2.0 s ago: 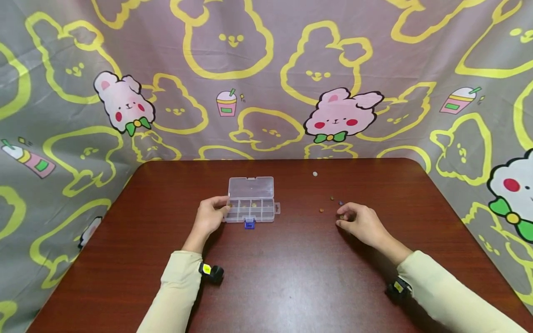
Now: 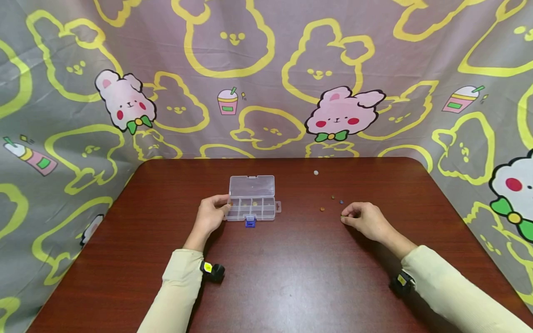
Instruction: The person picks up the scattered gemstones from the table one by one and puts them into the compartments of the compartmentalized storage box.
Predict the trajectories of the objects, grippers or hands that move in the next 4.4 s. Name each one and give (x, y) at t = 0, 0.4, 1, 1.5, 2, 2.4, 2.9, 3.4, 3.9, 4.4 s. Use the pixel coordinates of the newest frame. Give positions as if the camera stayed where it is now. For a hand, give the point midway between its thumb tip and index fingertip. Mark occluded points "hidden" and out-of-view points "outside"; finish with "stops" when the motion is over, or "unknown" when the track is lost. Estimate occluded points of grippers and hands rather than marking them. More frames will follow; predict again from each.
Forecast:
small pale gemstone: (342, 216) (342, 216) (339, 214) (330, 213) (314, 211) (302, 208) (288, 205) (276, 200) (267, 197) (267, 197)
right hand: (342, 218) (343, 218) (340, 217) (330, 215) (315, 214) (302, 210) (288, 207) (276, 202) (267, 198) (266, 198)

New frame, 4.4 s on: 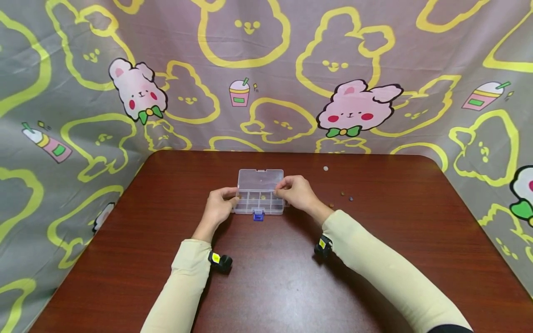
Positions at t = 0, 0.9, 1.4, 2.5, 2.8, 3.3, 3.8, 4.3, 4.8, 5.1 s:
small blue gemstone: (351, 198) (351, 198) (351, 198) (351, 198) (351, 198) (351, 197) (350, 197) (350, 196) (348, 195) (335, 196)
right hand: (275, 193) (290, 194) (315, 195) (351, 199) (350, 198) (350, 198) (350, 198) (351, 198) (349, 197) (337, 197)

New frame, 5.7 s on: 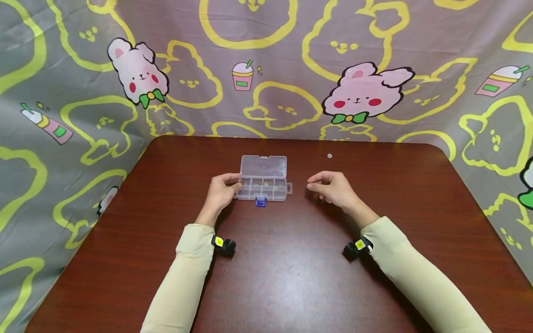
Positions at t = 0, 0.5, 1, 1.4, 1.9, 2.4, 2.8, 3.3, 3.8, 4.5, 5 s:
small blue gemstone: (308, 183) (283, 184) (265, 187) (253, 185) (243, 186) (241, 188) hidden hidden hidden hidden hidden
right hand: (308, 185) (282, 188) (264, 189) (252, 187) (243, 188) (241, 189) (247, 188) (265, 185) (288, 187) (320, 188) (334, 191)

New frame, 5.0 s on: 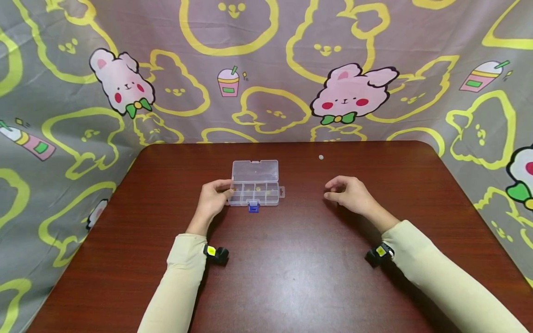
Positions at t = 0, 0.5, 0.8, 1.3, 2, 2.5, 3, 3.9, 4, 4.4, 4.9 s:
small orange gemstone: (326, 194) (326, 194) (326, 194) (327, 194) (326, 194) (327, 194) (327, 193) (323, 192) (321, 193) (313, 193) (297, 193)
right hand: (326, 193) (330, 195) (328, 195) (327, 196) (327, 196) (328, 196) (328, 196) (324, 195) (322, 195) (313, 195) (298, 195)

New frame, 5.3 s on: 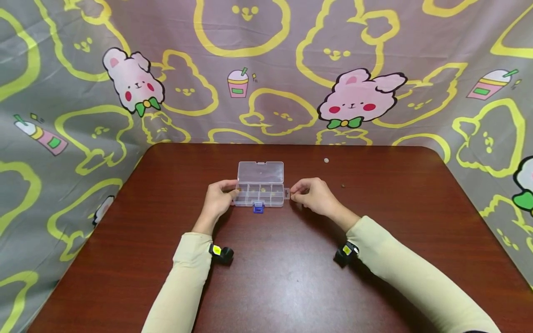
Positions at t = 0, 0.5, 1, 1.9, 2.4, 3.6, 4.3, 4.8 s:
small orange gemstone: (291, 193) (279, 192) (266, 193) (252, 194) (250, 194) hidden hidden hidden
right hand: (291, 196) (279, 196) (267, 196) (251, 196) (250, 196) (287, 189) (319, 190) (342, 183)

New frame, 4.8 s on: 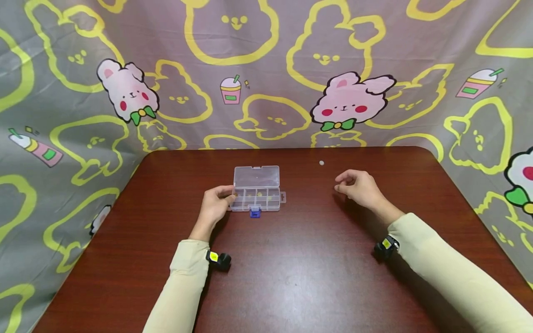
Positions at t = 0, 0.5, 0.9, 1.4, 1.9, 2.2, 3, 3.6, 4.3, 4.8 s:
small green gemstone: (339, 187) (339, 187) (339, 187) (338, 187) (339, 188) (338, 187) (310, 188) (287, 190) (267, 194) (259, 195)
right hand: (336, 185) (342, 187) (340, 188) (339, 188) (340, 189) (339, 189) (311, 189) (288, 192) (267, 195) (260, 198)

